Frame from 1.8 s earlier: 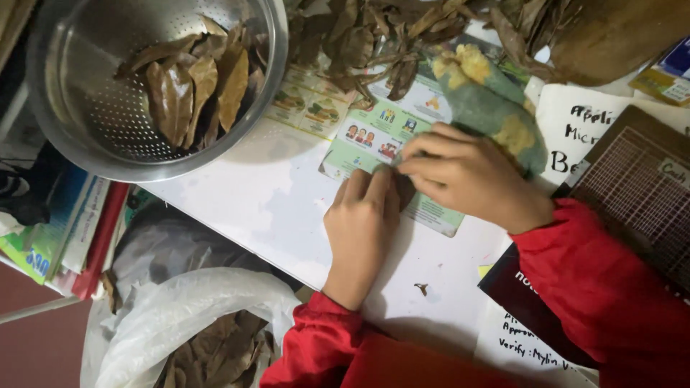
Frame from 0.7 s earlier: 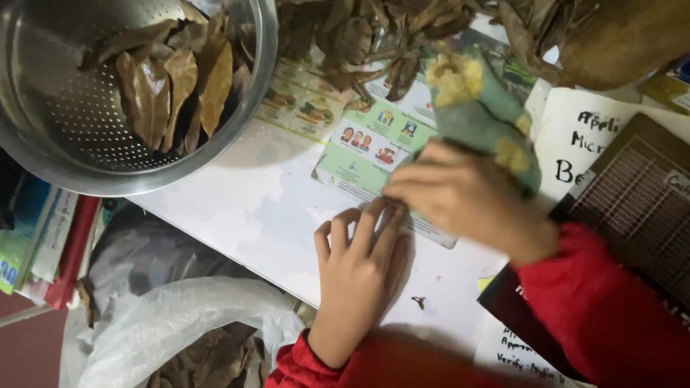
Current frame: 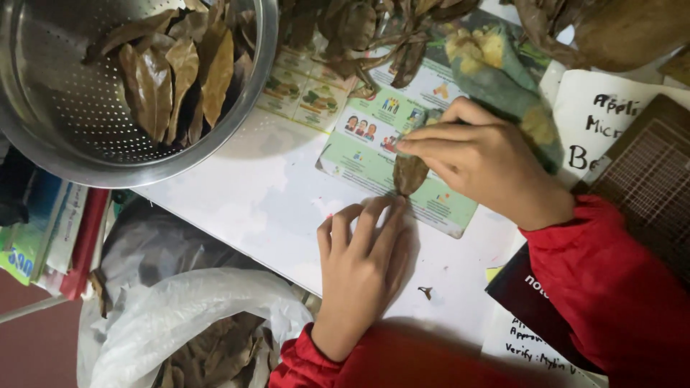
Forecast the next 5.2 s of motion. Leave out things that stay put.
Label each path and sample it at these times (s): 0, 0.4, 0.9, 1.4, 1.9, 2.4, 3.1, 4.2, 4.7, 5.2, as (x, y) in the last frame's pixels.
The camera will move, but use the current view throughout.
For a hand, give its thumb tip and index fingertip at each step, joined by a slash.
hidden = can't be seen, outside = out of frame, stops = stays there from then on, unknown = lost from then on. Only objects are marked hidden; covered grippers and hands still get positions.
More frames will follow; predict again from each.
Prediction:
green and yellow cloth: (500, 88) (489, 108) (506, 90) (505, 106) (502, 105) (511, 82) (542, 64) (560, 69) (569, 93) (573, 79)
olive-brown dried leaf: (411, 168) (419, 141) (414, 149) (413, 141) (414, 142) (411, 157) (425, 182) hidden (238, 74) (238, 74)
left hand: (405, 229)/(403, 200) (408, 225)/(403, 202) (405, 224)/(405, 197) (406, 224)/(400, 207) (407, 226)/(406, 199) (406, 224)/(406, 197) (403, 229)/(393, 223) (374, 25)/outside outside outside
right hand: (413, 146)/(395, 140) (426, 193)/(403, 182) (438, 158)/(415, 163) (427, 206)/(397, 199) (428, 179)/(398, 185) (434, 128)/(411, 124) (465, 99)/(439, 90) (465, 110)/(437, 100) (454, 135)/(465, 116) (456, 118)/(455, 113)

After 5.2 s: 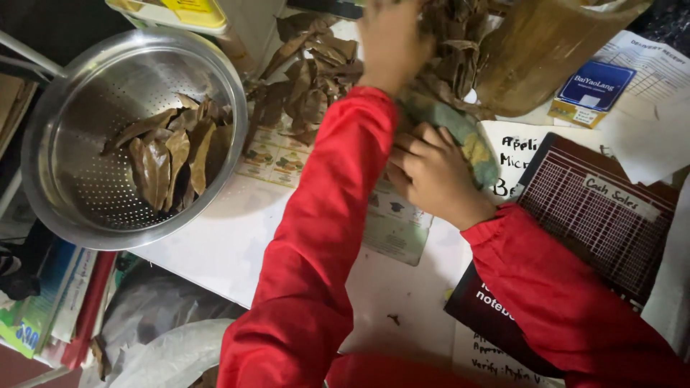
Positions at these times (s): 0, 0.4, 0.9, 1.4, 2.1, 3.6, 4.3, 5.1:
green and yellow cloth: (458, 129) (461, 133) (451, 126) (439, 130) stops
brown dried leaf with a hole: hidden hidden (379, 22) (412, 116) (409, 162) (383, 177) (368, 161) (380, 200)
left hand: (431, 34)/(426, 7) (440, 40)/(445, 21) (397, 24)/(371, 32) (404, 160)/(405, 170) (381, 152)/(387, 152) (370, 153)/(366, 155) (367, 148)/(341, 132) (374, 191)/(369, 164)
right hand: (392, 164)/(391, 160) (393, 174)/(397, 163) (390, 159)/(379, 155) (406, 138)/(409, 122) (392, 156)/(392, 140) (367, 175)/(382, 162) (375, 161)/(377, 174) (376, 170)/(384, 166)

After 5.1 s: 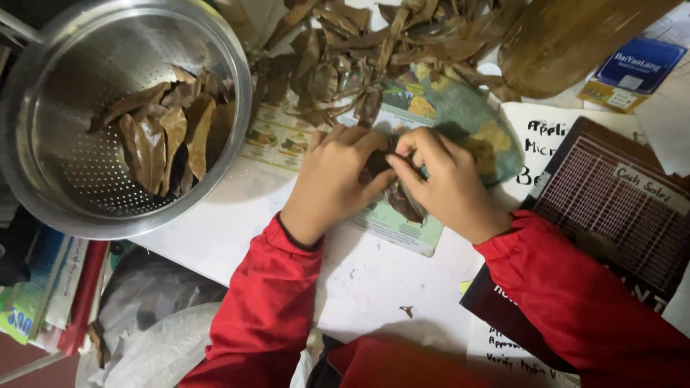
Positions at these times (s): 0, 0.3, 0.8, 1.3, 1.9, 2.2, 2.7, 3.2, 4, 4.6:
green and yellow cloth: (466, 116) (466, 116) (449, 112) (433, 122) (444, 120) (451, 121) (455, 123) (456, 109) (460, 106) (463, 106)
brown dried leaf with a hole: (397, 189) (395, 191) (394, 185) (384, 194) (380, 194) (388, 189) (387, 192) (392, 157) (384, 156) (382, 159)
left hand: (391, 179)/(385, 150) (402, 190)/(388, 150) (396, 212)/(402, 150) (390, 221)/(400, 140) (395, 218)/(399, 145) (392, 221)/(402, 151) (389, 224)/(404, 160) (397, 199)/(391, 196) (391, 198)/(394, 173) (394, 202)/(395, 178)
right hand: (394, 156)/(403, 152) (396, 162)/(404, 158) (431, 152)/(423, 139) (406, 178)/(402, 162) (395, 197)/(394, 167) (410, 193)/(403, 194) (405, 183)/(411, 185) (415, 166)/(408, 156) (400, 162)/(398, 156) (392, 156)/(393, 160)

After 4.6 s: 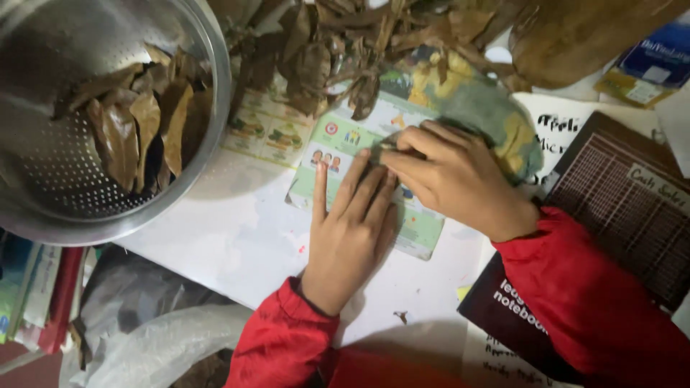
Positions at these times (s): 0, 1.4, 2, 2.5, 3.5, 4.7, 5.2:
green and yellow cloth: (474, 102) (482, 116) (467, 108) (455, 102) (471, 113) (463, 112) (470, 111)
brown dried leaf with a hole: (379, 156) (371, 169) (387, 185) (387, 182) (387, 177) (378, 168) (361, 210)
left hand: (392, 204)/(394, 178) (370, 193)/(360, 154) (388, 195)/(391, 186) (390, 209)/(414, 188) (395, 210)/(408, 197) (368, 249)/(382, 216) (344, 229)/(351, 217)
right hand: (391, 153)/(392, 159) (407, 189)/(403, 190) (404, 162)/(402, 159) (412, 157)/(407, 155) (408, 180)/(402, 181) (394, 160)/(391, 164) (408, 137)/(405, 142)

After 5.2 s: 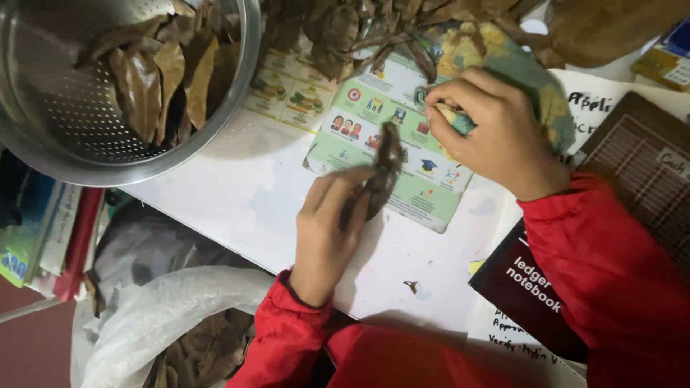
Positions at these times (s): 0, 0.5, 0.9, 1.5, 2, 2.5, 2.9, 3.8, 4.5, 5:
green and yellow cloth: (505, 73) (517, 93) (517, 93) (502, 100) (486, 98) (483, 98) (473, 111) (470, 117) (469, 104) (487, 96)
brown dried leaf with a hole: (382, 172) (391, 146) (379, 152) (384, 161) (388, 167) (391, 166) (402, 136) (399, 159) (398, 169) (404, 164)
left hand: (363, 191)/(370, 179) (378, 155)/(375, 157) (371, 154)/(376, 149) (380, 171)/(373, 133) (386, 199)/(383, 135) (392, 216)/(405, 135) (389, 226)/(410, 134) (388, 230)/(410, 134) (392, 227)/(409, 134) (396, 217)/(401, 169)
right hand: (435, 102)/(432, 107) (416, 135)/(408, 126) (389, 167)/(392, 149) (400, 193)/(392, 176) (401, 182)/(388, 165) (392, 176)/(384, 159) (389, 183)/(390, 190) (405, 191)/(406, 204) (417, 148)/(413, 140) (414, 154)/(409, 148)

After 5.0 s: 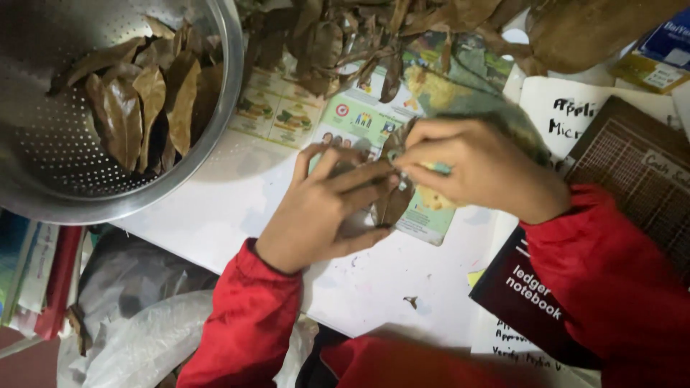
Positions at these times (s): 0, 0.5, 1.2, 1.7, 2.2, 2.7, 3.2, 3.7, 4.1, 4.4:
green and yellow cloth: (474, 111) (489, 99) (491, 98) (501, 98) (499, 81) (495, 86) (516, 82) (526, 91) (529, 90) (514, 90)
brown dried leaf with a hole: (395, 181) (400, 178) (403, 176) (404, 175) (395, 172) (312, 131) hidden hidden hidden hidden
left hand: (390, 235)/(393, 186) (392, 231)/(401, 179) (393, 227)/(402, 177) (401, 201)/(404, 180) (396, 190)/(386, 184) (308, 162)/(314, 156) (115, 91)/(113, 51) outside outside outside
right hand: (404, 169)/(399, 164) (413, 122)/(404, 122) (432, 131)/(410, 124) (417, 163)/(407, 162) (458, 108)/(467, 124) (427, 130)/(432, 122) (436, 122)/(440, 126) (442, 133)/(443, 121) (442, 124)/(442, 124) (433, 143)/(447, 127)

